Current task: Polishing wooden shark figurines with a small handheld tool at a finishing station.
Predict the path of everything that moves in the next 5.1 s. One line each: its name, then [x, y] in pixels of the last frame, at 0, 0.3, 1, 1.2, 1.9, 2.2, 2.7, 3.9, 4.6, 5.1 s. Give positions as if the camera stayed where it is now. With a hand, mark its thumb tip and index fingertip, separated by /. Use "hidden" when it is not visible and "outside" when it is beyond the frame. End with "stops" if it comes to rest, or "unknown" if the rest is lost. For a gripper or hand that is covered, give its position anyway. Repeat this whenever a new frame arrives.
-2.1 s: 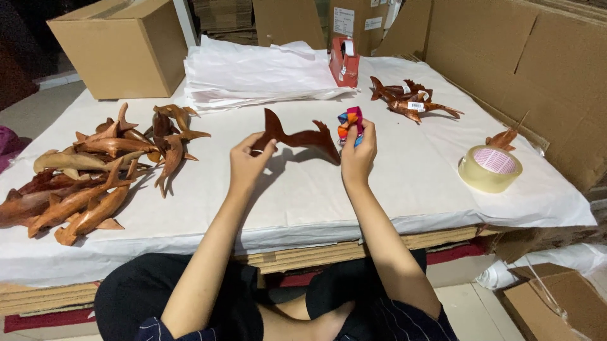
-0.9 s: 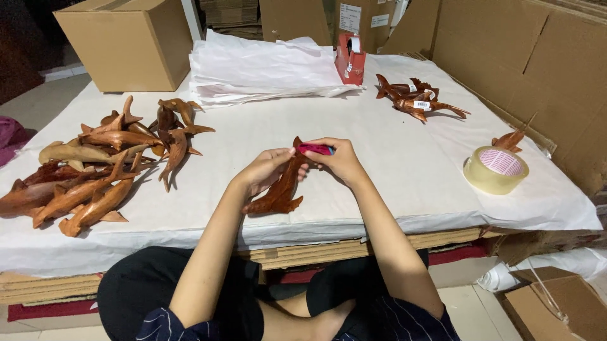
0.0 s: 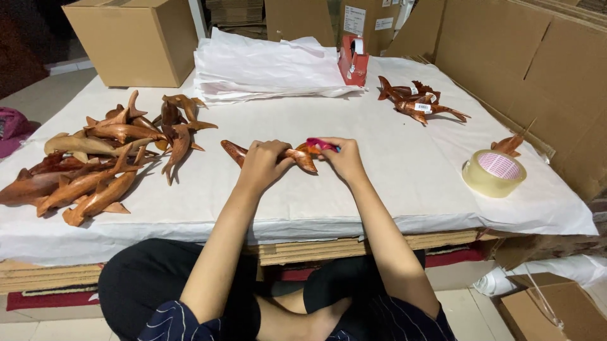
dark wooden shark figurine with barcode sticker: [270, 154] [274, 157] [273, 144] [278, 140] [293, 150] [292, 156] [284, 155] [293, 153] [301, 155] [307, 152]
small pink, blue and orange polishing cloth: [322, 146] [316, 145] [315, 151] [336, 130] [314, 143] [303, 145] [295, 151] [312, 145] [318, 147] [323, 142]
left hand: [296, 160]/[292, 149] [300, 166]/[298, 152] [286, 157]/[286, 140] [287, 155]/[287, 137] [290, 134]/[289, 132] [287, 137]/[294, 148] [273, 133]/[281, 144] [287, 131]/[290, 143] [302, 146]/[304, 145] [284, 131]/[303, 140]
right hand: [315, 146]/[316, 138] [314, 137]/[312, 139] [302, 166]/[309, 150] [335, 124]/[334, 126] [323, 146]/[309, 137] [311, 148]/[296, 133] [300, 161]/[294, 151] [326, 131]/[313, 130] [309, 145]/[309, 140] [324, 136]/[323, 138]

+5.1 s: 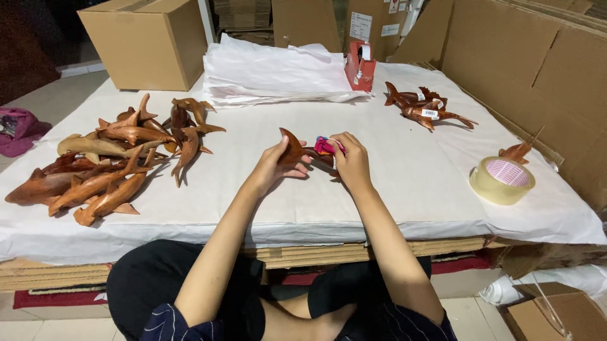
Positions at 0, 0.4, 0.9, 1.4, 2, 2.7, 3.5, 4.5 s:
dark wooden shark figurine with barcode sticker: [311, 155] [315, 156] [322, 156] [333, 161] [328, 157] stops
small pink, blue and orange polishing cloth: [326, 146] [311, 152] [303, 150] [294, 147] [303, 155] [298, 170] [292, 175] [314, 161]
left hand: [288, 134]/[307, 144] [295, 147]/[309, 149] [290, 145]/[299, 146] [308, 169]/[313, 160] [293, 155]/[301, 151] [297, 152]/[302, 155] [297, 151]/[299, 155] [306, 163]/[304, 153]
right hand: [328, 140]/[327, 143] [310, 149]/[303, 142] [306, 160]/[290, 148] [301, 157]/[291, 149] [313, 160]/[302, 164] [304, 171]/[293, 176] [296, 183]/[290, 185] [312, 169]/[307, 164]

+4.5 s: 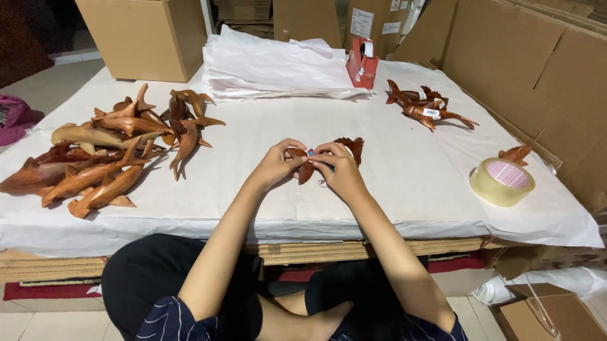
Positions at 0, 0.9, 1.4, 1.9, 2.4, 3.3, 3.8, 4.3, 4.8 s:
dark wooden shark figurine with barcode sticker: [328, 154] [330, 155] [322, 153] [318, 148] [318, 148] [339, 157] [330, 148] [327, 149] [328, 142]
small pink, blue and orange polishing cloth: [316, 157] [364, 138] [338, 141] [327, 142] [325, 144] [362, 136] [350, 151] [340, 133] [319, 142]
left hand: [308, 159]/[306, 149] [305, 159]/[306, 148] [304, 155]/[306, 149] [300, 151]/[303, 147] [306, 172]/[307, 143] [332, 194]/[319, 174] [315, 168]/[316, 162] [314, 159]/[313, 150] [307, 162]/[312, 153]
right hand: [313, 165]/[309, 159] [363, 138]/[358, 136] [339, 152]/[333, 147] [328, 150]/[324, 150] [325, 151]/[323, 143] [358, 134]/[362, 126] [345, 150]/[346, 147] [335, 140]/[336, 133] [323, 152]/[314, 149]

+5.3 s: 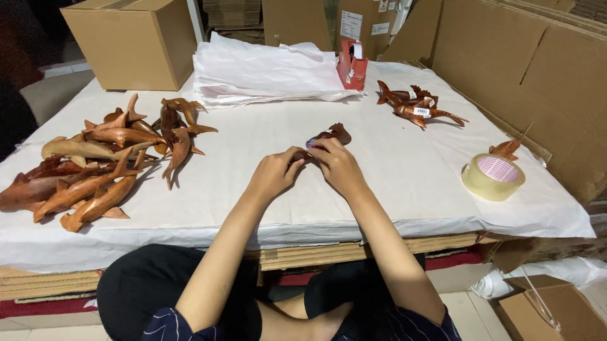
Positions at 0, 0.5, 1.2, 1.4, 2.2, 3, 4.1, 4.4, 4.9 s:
small pink, blue and orange polishing cloth: [311, 144] [343, 141] [352, 142] [359, 133] [340, 143] [350, 142] [324, 137] [327, 138] [315, 143]
right hand: [317, 157]/[307, 153] [346, 142]/[342, 136] [352, 138]/[351, 132] [361, 130]/[358, 122] [339, 142]/[332, 138] [355, 144]/[342, 137] [334, 147]/[323, 138] [329, 145]/[324, 141] [317, 150]/[313, 146]

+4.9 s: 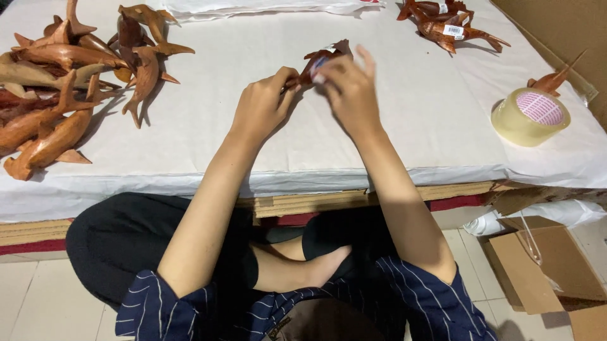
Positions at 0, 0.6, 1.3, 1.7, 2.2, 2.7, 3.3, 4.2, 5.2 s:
dark wooden shark figurine with barcode sticker: [312, 68] [287, 82] [293, 89] [297, 92] [296, 89] [291, 87] [287, 84] [296, 85] [313, 92]
small pink, blue and orange polishing cloth: [319, 70] [332, 80] [334, 82] [343, 82] [339, 89] [334, 93] [334, 97] [339, 88] [328, 84]
left hand: [296, 86]/[293, 80] [283, 97]/[287, 71] [299, 103]/[296, 78] [299, 107]/[299, 82] [301, 100]/[303, 71] [296, 104]/[305, 77] [298, 96]/[300, 70] [306, 101]/[303, 71] [308, 105]/[313, 80]
right hand: [320, 80]/[315, 74] [330, 85]/[323, 75] [325, 85]/[320, 76] [337, 82]/[332, 74] [334, 85]/[326, 77] [326, 88]/[322, 78] [331, 83]/[325, 77] [316, 103]/[323, 81] [325, 72]/[313, 78]

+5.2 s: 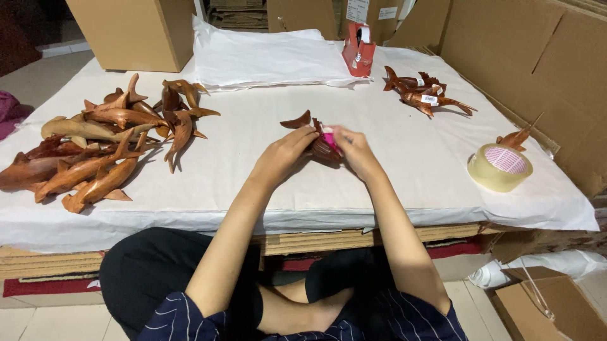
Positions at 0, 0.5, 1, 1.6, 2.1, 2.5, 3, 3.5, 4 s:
dark wooden shark figurine with barcode sticker: [317, 144] [306, 130] [306, 142] [310, 139] [274, 110] [176, 86] [150, 90] [156, 99] [146, 93]
small pink, blue and orange polishing cloth: [329, 138] [323, 155] [324, 136] [342, 130] [341, 135] stops
left hand: [312, 154]/[317, 135] [292, 143]/[299, 123] [309, 159]/[305, 131] [307, 155]/[307, 134] [279, 122]/[269, 105] [200, 85]/[186, 84] [158, 73]/[129, 80] [156, 85]/[146, 76] [132, 91]/[137, 83]
right hand: [326, 129]/[317, 134] [315, 151]/[314, 151] [317, 145]/[314, 137] [342, 129]/[339, 119] [334, 142]/[331, 130] [334, 142]/[329, 130] [336, 145]/[329, 133] stops

